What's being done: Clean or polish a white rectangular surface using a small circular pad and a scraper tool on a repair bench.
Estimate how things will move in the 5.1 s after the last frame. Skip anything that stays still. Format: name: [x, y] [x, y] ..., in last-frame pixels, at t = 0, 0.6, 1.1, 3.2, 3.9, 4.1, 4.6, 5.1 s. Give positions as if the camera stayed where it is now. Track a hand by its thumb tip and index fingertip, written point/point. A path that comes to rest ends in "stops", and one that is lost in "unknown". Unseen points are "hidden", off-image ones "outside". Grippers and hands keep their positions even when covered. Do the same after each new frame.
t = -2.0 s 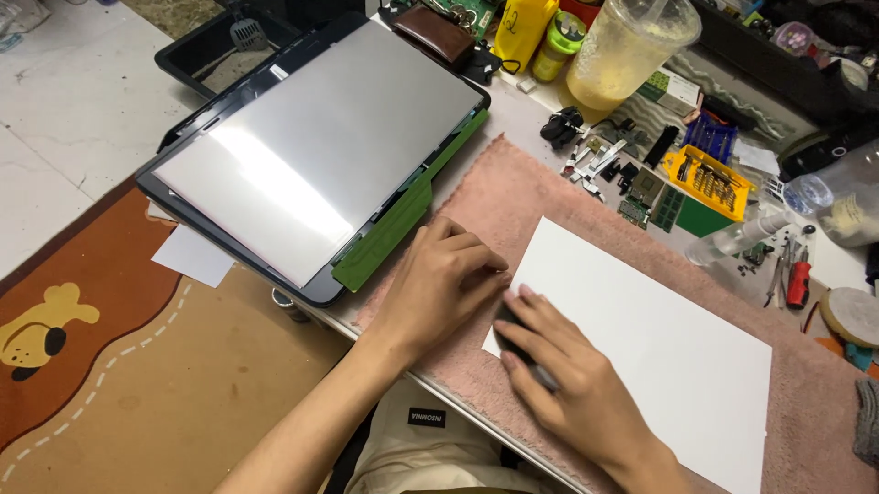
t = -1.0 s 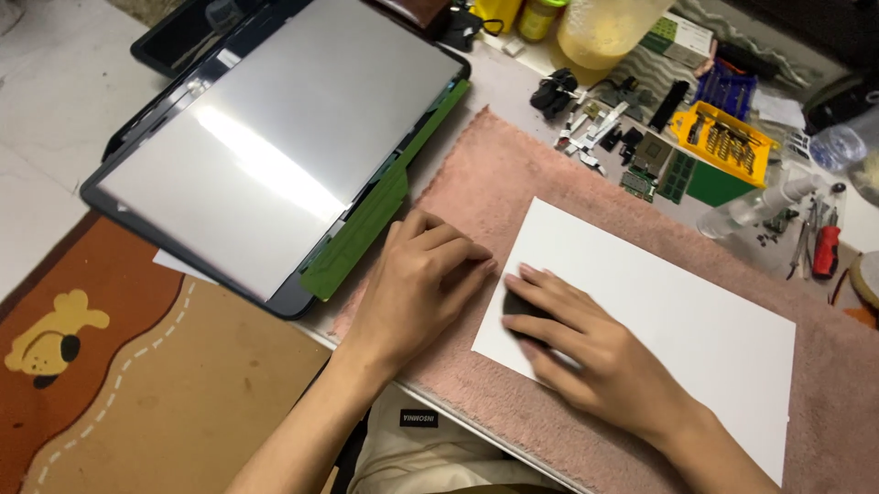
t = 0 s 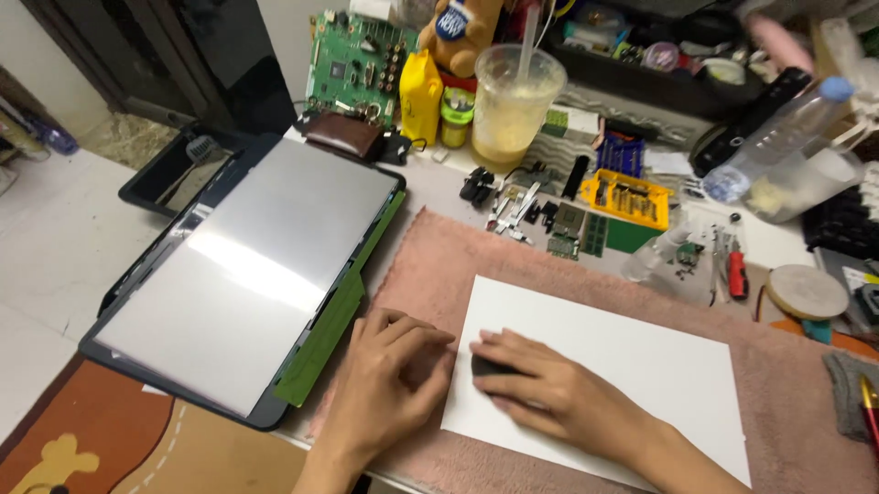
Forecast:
round dark olive polishing pad: [496, 365] [485, 330] [496, 326] [529, 342] [529, 342] [535, 348] [515, 369] [510, 389]
left hand: [451, 364]/[454, 347] [456, 392]/[451, 302] [460, 389]/[463, 366] [544, 358]/[562, 380] [566, 383]/[576, 382] [491, 346]/[493, 340] [466, 361]/[472, 352] [450, 333]/[461, 335]
right hand: [493, 399]/[470, 376] [482, 373]/[459, 342] [494, 356]/[472, 327] outside [568, 367]/[552, 352] [547, 360]/[535, 344] [506, 394]/[498, 370] [506, 423]/[485, 385]

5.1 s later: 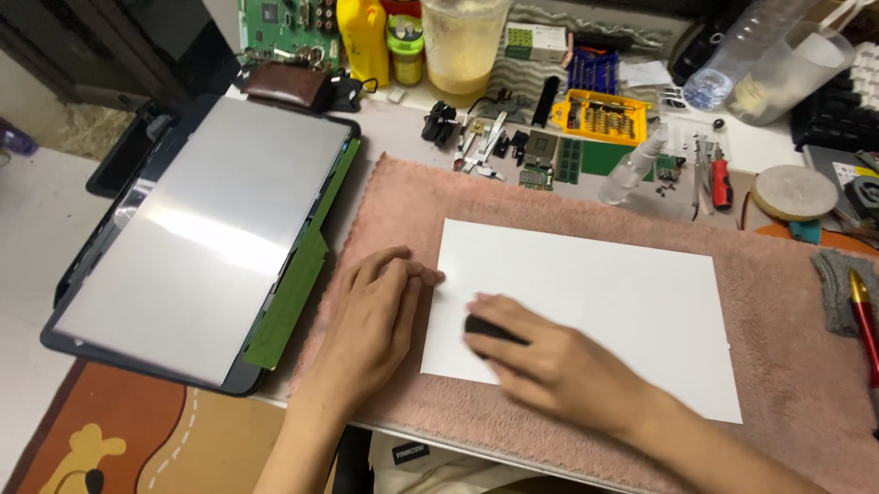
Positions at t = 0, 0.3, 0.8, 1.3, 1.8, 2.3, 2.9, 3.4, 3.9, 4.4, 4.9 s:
round dark olive polishing pad: [493, 333] [467, 329] [509, 362] [531, 321] [524, 269] [494, 259] [554, 292] [552, 296] [514, 315] [526, 333] [556, 301]
left hand: [418, 284]/[433, 285] [437, 297]/[442, 280] [443, 305]/[454, 284] [442, 305]/[464, 288] [436, 318]/[460, 287] [444, 294]/[461, 270] [473, 290]/[467, 270] [477, 294]/[495, 274] [475, 283]/[499, 262] [471, 283]/[497, 263] [496, 301]/[504, 262]
right hand: [486, 367]/[461, 333] [468, 368]/[445, 335] [510, 395]/[483, 363] [534, 363]/[509, 333] [526, 306]/[507, 284] [502, 292]/[484, 267] [557, 331]/[536, 306] [557, 331]/[536, 312] [553, 354]/[526, 329] [563, 354]/[536, 331] [576, 324]/[556, 305]

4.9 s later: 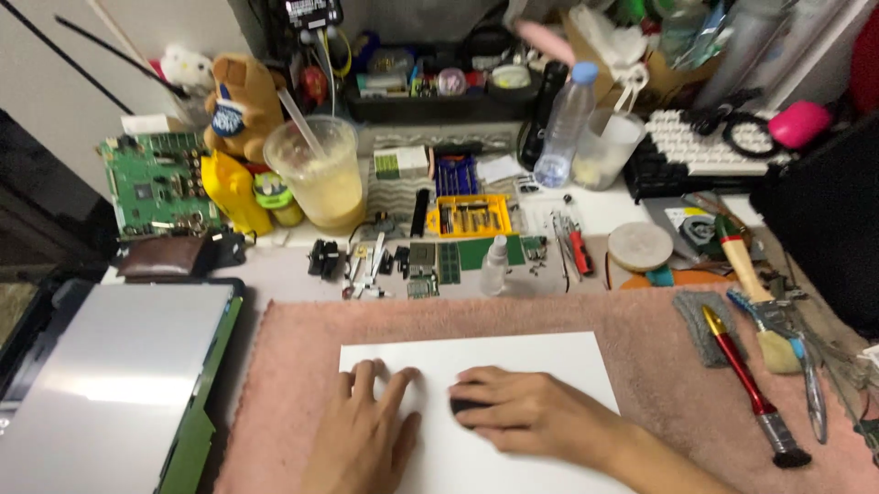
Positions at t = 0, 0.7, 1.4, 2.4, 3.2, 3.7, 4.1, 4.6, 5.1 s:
round dark olive polishing pad: [470, 405] [493, 414] [495, 412] [526, 433] [515, 388] [552, 440] [555, 470] [594, 469] [581, 398]
left hand: [415, 420]/[413, 378] [415, 410]/[413, 369] [420, 411]/[421, 374] [456, 442]/[419, 374] [452, 444]/[417, 376] stops
right hand: [478, 438]/[458, 421] [500, 441]/[480, 419] [508, 456]/[482, 429] [543, 471]/[509, 442] [528, 427]/[507, 399] [564, 471]/[537, 445] outside/[548, 483] outside/[580, 481] [590, 433]/[567, 403]

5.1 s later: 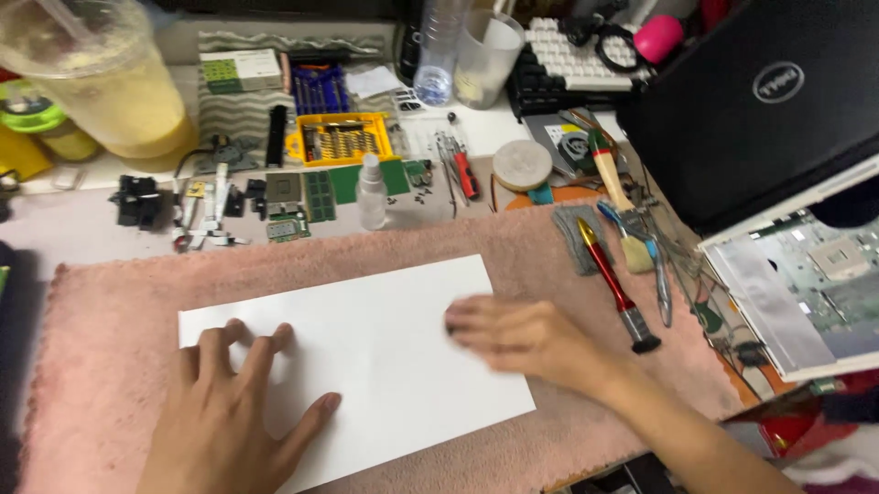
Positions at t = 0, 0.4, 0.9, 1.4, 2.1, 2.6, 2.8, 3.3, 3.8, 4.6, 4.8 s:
round dark olive polishing pad: [463, 325] [443, 329] [459, 311] [291, 344] [316, 324] [485, 280] [429, 292] [177, 402] [315, 363] [365, 364] [210, 445]
left hand: [334, 403]/[282, 333] [344, 399]/[288, 332] [233, 397]/[235, 390] [211, 422]/[202, 424] [209, 427]/[203, 419] [213, 424]/[210, 412] [194, 433]/[184, 418] [203, 455]/[115, 387] [213, 456]/[123, 388] [153, 430]/[167, 380] [168, 422]/[170, 358]
right hand: [473, 357]/[450, 333] [444, 357]/[423, 330] [444, 335]/[435, 282] [286, 374]/[256, 337] [325, 351]/[288, 327] [474, 301]/[454, 265] [418, 319]/[397, 272] [179, 449]/[143, 440] [315, 391]/[283, 367] [358, 390]/[329, 356] [210, 481]/[179, 470]

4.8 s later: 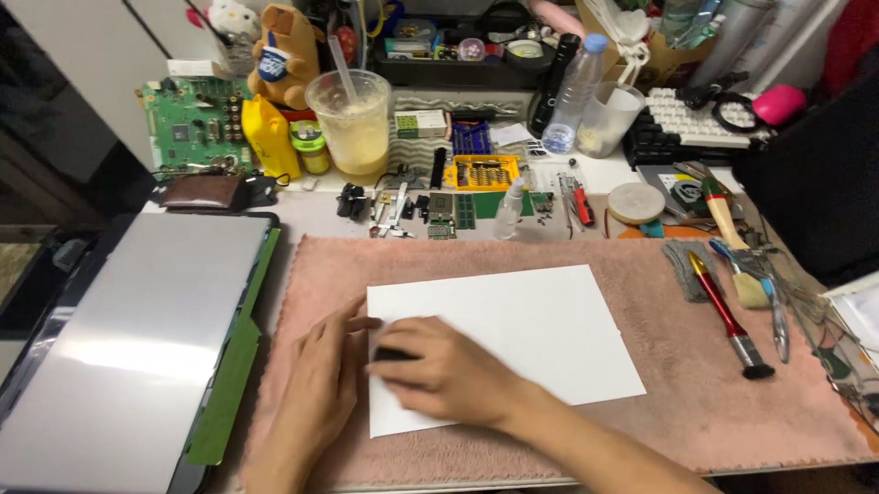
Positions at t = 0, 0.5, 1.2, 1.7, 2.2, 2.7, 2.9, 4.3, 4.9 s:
round dark olive polishing pad: [394, 360] [565, 338] [386, 405] [525, 384] [682, 313] [577, 274] [583, 322] [627, 260] [627, 260]
folded grey cloth: [685, 269] [685, 269] [685, 269] [685, 269] [685, 269] [685, 269] [685, 269] [685, 269] [690, 243]
left hand: [359, 347]/[368, 302] [344, 360]/[363, 309] [365, 351]/[367, 316] [380, 363]/[371, 323] [383, 361]/[366, 339] [459, 392]/[456, 390] [534, 416]/[514, 388] [445, 347]/[434, 356] [535, 350]/[517, 356]
right hand: [391, 384]/[375, 370] [558, 368]/[531, 351] [388, 437]/[374, 422] [522, 416]/[504, 402] [700, 309]/[681, 278] [589, 286]/[570, 260] [605, 334]/[568, 316] [690, 221]/[680, 211] [679, 253]/[684, 216]

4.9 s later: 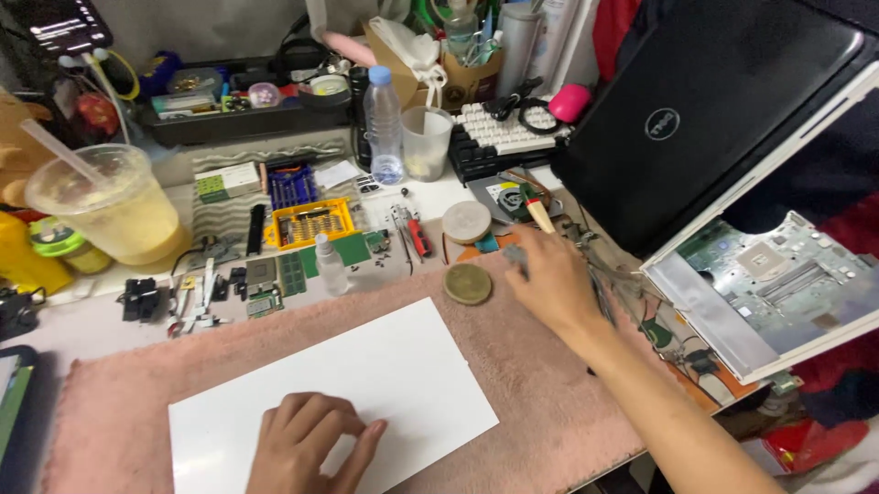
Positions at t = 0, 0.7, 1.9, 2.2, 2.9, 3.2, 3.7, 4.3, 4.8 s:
folded grey cloth: [516, 258] [402, 396] [216, 491] outside [230, 412] outside [279, 420] outside [306, 401]
left hand: [380, 423]/[360, 439] [394, 372]/[395, 378] outside/[140, 470] outside/[170, 460] outside/[168, 455] outside/[191, 464] [222, 479]/[205, 449] [219, 478]/[219, 443] [232, 470]/[216, 445]
right hand: [514, 267]/[509, 231] [428, 372]/[418, 319] [292, 470]/[182, 470] outside [293, 401]/[204, 403] outside [334, 422]/[249, 412] outside [336, 416]/[276, 387]

